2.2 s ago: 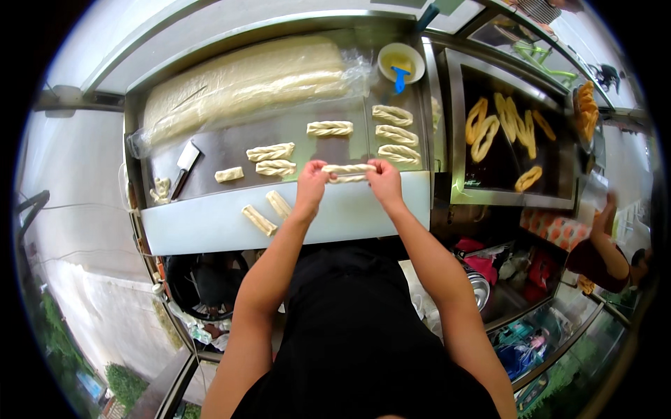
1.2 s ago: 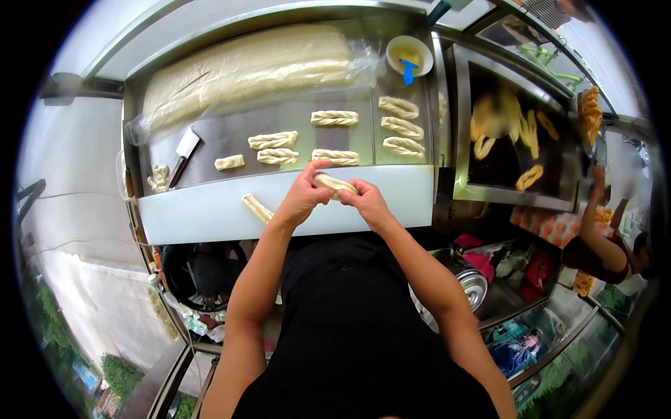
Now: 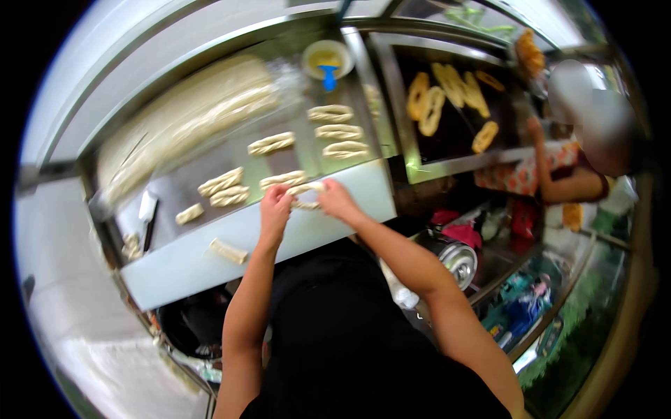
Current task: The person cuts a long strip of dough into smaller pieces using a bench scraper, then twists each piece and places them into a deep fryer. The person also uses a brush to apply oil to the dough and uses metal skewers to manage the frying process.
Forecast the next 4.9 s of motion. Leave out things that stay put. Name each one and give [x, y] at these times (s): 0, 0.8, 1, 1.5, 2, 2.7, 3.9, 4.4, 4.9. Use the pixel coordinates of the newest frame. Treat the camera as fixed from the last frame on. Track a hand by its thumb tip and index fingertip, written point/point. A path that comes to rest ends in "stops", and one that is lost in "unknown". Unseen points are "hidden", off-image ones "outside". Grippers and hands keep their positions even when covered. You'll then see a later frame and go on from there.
twisted raw dough piece: [305, 195] [280, 182] stops
twisted raw dough piece: [229, 251] [232, 254] [227, 253] [265, 238] [302, 209] [310, 193] [210, 159] stops
long metal skewer: hidden hidden hidden hidden hidden hidden hidden [376, 143] [388, 128]
left hand: [289, 194]/[289, 189] [220, 248]/[212, 248] [216, 251]/[208, 251] [249, 240]/[244, 226] [292, 218]/[291, 197] [321, 207]/[305, 181] [268, 206]/[267, 202] [362, 187]/[355, 183] [396, 169]/[396, 165]
right hand: [316, 196]/[317, 188] [292, 213]/[292, 209] [285, 219]/[285, 213] [269, 241]/[267, 234] [303, 201]/[300, 196] [320, 179]/[307, 185] [387, 175]/[384, 183] [389, 165]/[383, 165] [412, 198]/[413, 195]

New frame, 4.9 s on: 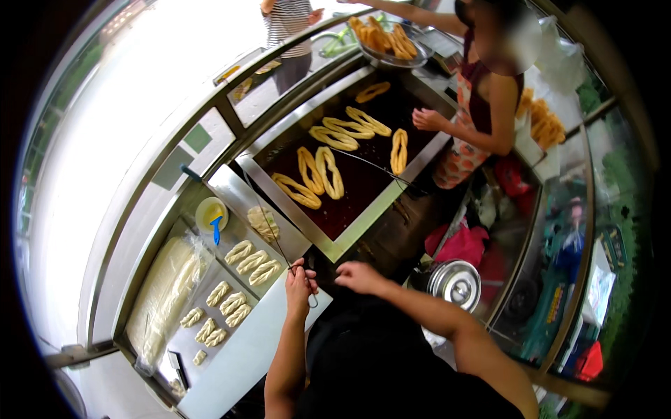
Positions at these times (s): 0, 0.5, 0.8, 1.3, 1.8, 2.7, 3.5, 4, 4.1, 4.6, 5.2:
long metal skewer: [275, 239] [318, 228] [324, 205] [364, 177] [380, 184] [367, 167] [365, 159] [357, 132] [354, 154] [348, 163] [341, 189]
long metal tongs: [377, 168] [377, 168] [372, 170] [404, 168] [412, 150] [410, 155] [404, 160] [412, 157] [410, 159] [397, 155] [386, 155]
golden fried dough loop: [399, 151] [399, 151] [399, 151] [399, 151] [396, 149] [389, 162] stops
golden fried dough loop: [369, 122] [369, 122] [369, 122] [369, 122] [369, 122] [369, 122] [367, 120] [366, 123] [365, 123] [373, 103] [389, 69]
golden fried dough loop: [348, 128] [348, 128] [348, 128] [348, 128] [348, 128] [348, 128] [348, 128] [348, 128] [348, 128] [348, 128] [358, 116]
left hand: [300, 266]/[304, 260] [323, 278]/[328, 275] [336, 250]/[339, 249] [355, 233]/[359, 237] [373, 216]/[371, 224] [365, 212]/[368, 215] [365, 193]/[369, 197] [358, 171]/[359, 176] [357, 189]/[355, 190] [356, 190]/[361, 193] [349, 213]/[356, 215]
right hand: [341, 275]/[342, 270] [412, 199]/[414, 183] [406, 199]/[406, 196] [432, 215]/[433, 210] [436, 209]/[439, 206] [425, 206]/[429, 206] [423, 213]/[425, 212] [433, 215]/[433, 213] [433, 215]/[433, 213] [432, 211]/[432, 208] [428, 208]/[428, 204]

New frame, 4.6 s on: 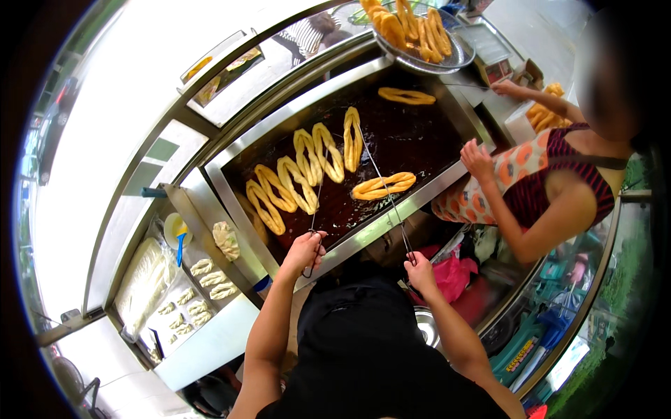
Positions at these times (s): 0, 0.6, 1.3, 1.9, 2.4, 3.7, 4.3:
long metal skewer: [318, 197] [303, 226] [279, 244] [265, 258] [271, 242] [258, 256] [328, 246]
long metal tongs: [385, 189] [371, 188] [362, 209] [344, 209] [353, 215] [336, 210] [378, 194]
golden fried dough loop: [384, 185] [384, 185] [384, 185] [384, 185] [384, 185] [384, 185] [371, 200]
golden fried dough loop: [352, 138] [338, 145] stops
golden fried dough loop: [328, 152] [335, 151] [387, 124] stops
golden fried dough loop: [307, 157] [307, 157] [318, 157] [368, 111] stops
golden fried dough loop: [298, 184] [296, 185] [295, 184] [299, 178] [310, 166] [343, 134] [343, 134]
golden fried dough loop: [276, 188] [276, 188] [276, 188] [276, 188] [285, 176] [323, 148] [323, 148]
golden fried dough loop: [265, 206] [265, 206] [265, 206] [265, 206] [265, 206] [279, 182] [294, 166]
left hand: [317, 234]/[325, 235] [304, 258]/[314, 258] [286, 282]/[291, 280] [276, 294]/[282, 293] [274, 291]/[286, 287] [268, 301]/[278, 296] [304, 288]/[302, 285]
right hand: [406, 262]/[409, 256] [401, 260]/[405, 253] [394, 261]/[397, 253] [388, 264]/[390, 256] [384, 263]/[388, 255] [383, 264]/[385, 254] [398, 258]/[402, 251]

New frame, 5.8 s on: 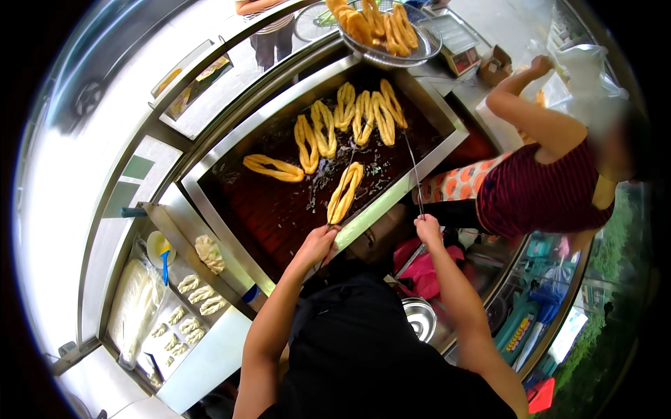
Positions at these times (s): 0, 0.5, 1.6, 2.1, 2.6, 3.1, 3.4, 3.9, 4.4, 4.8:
long metal skewer: [342, 199] [352, 185] [238, 282] hidden hidden hidden hidden hidden hidden hidden
long metal tongs: [414, 168] [412, 182] [284, 219] [263, 236] hidden hidden hidden hidden hidden hidden
blue-handled oil brush: [165, 264] [165, 264] [165, 264] [165, 264] [165, 264] [174, 235] [195, 264] [206, 365] [179, 395] [180, 392]
golden fried dough loop: [345, 193] [342, 187] [326, 187] stops
golden fried dough loop: [393, 104] [398, 120] [396, 164] stops
left hand: [333, 233]/[339, 234] [348, 213]/[347, 217] [249, 297]/[256, 289] [262, 313]/[260, 303] [211, 374]/[209, 377] [212, 376]/[209, 379] [211, 378]/[207, 378] [198, 390]/[199, 389] [201, 401]/[202, 400] [206, 398]/[206, 397]
right hand: [416, 218]/[418, 220] [409, 249]/[411, 245] [343, 265]/[343, 254] [300, 273]/[301, 255] [200, 289]/[199, 275] [178, 220]/[181, 226] [203, 251]/[203, 253] [213, 356]/[215, 353] [184, 389]/[186, 388] [186, 389]/[186, 387]

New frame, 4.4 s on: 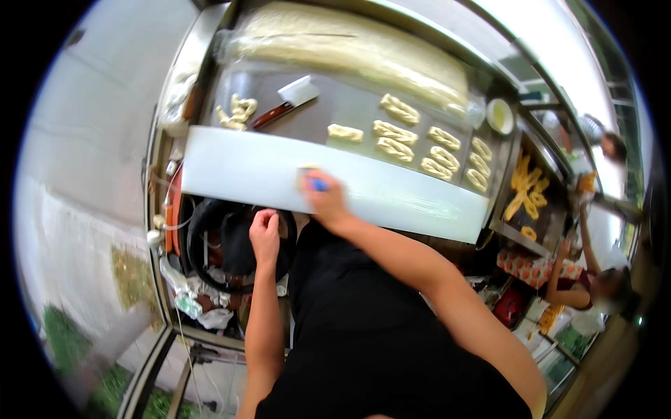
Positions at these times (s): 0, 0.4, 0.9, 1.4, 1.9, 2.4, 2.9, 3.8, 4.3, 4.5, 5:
blue-handled oil brush: [316, 183] [316, 181] [504, 179] [503, 132] stops
left hand: [274, 215]/[275, 214] [279, 217]/[280, 216] [286, 177]/[279, 178] [271, 176]/[265, 176] [295, 155]/[290, 156] [328, 117]/[325, 115] [353, 147]/[351, 146] [351, 151]/[349, 149] [353, 152]/[350, 149] [344, 136]/[340, 130] [294, 46]/[293, 40]
right hand: [309, 182]/[311, 183] [306, 183]/[304, 180] [505, 183]/[499, 180] [489, 132]/[485, 133] [438, 213]/[437, 211] [428, 206]/[428, 206] [423, 209]/[423, 211] [423, 210]/[423, 213] [424, 211]/[424, 213] [428, 210]/[429, 209] [451, 124]/[455, 107]

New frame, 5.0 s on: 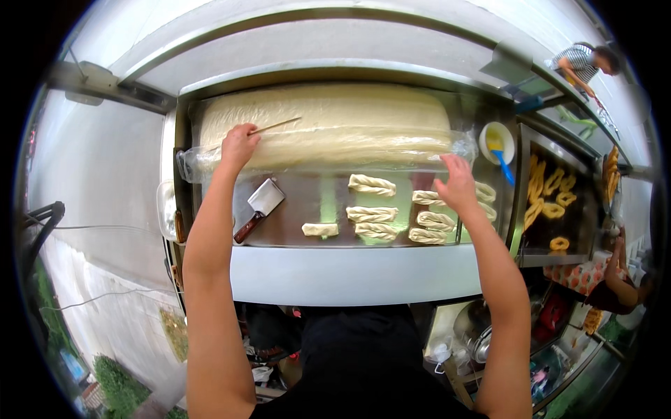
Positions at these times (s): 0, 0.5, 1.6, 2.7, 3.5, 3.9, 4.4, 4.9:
clear plastic sheet: [330, 141] [319, 161] [320, 149] [315, 104] [309, 88] stops
thin wooden stick: [275, 126] [266, 139] [254, 114] [254, 114] hidden hidden hidden hidden
large dark-bladed knife: hidden hidden hidden hidden [186, 197] [239, 108] [209, 136] [209, 141]
left hand: [254, 137]/[252, 129] [256, 146]/[256, 144] [208, 168]/[206, 164] [228, 110]/[224, 101] [193, 207]/[188, 208] [229, 169]/[217, 160] [218, 166]/[207, 160] [216, 165]/[201, 158]
right hand: [440, 179]/[442, 156] [432, 173]/[428, 160] [465, 156]/[467, 153] [418, 114]/[424, 99] [279, 198]/[284, 180] [254, 130]/[263, 132] [226, 133]/[239, 128] [229, 136]/[237, 134]

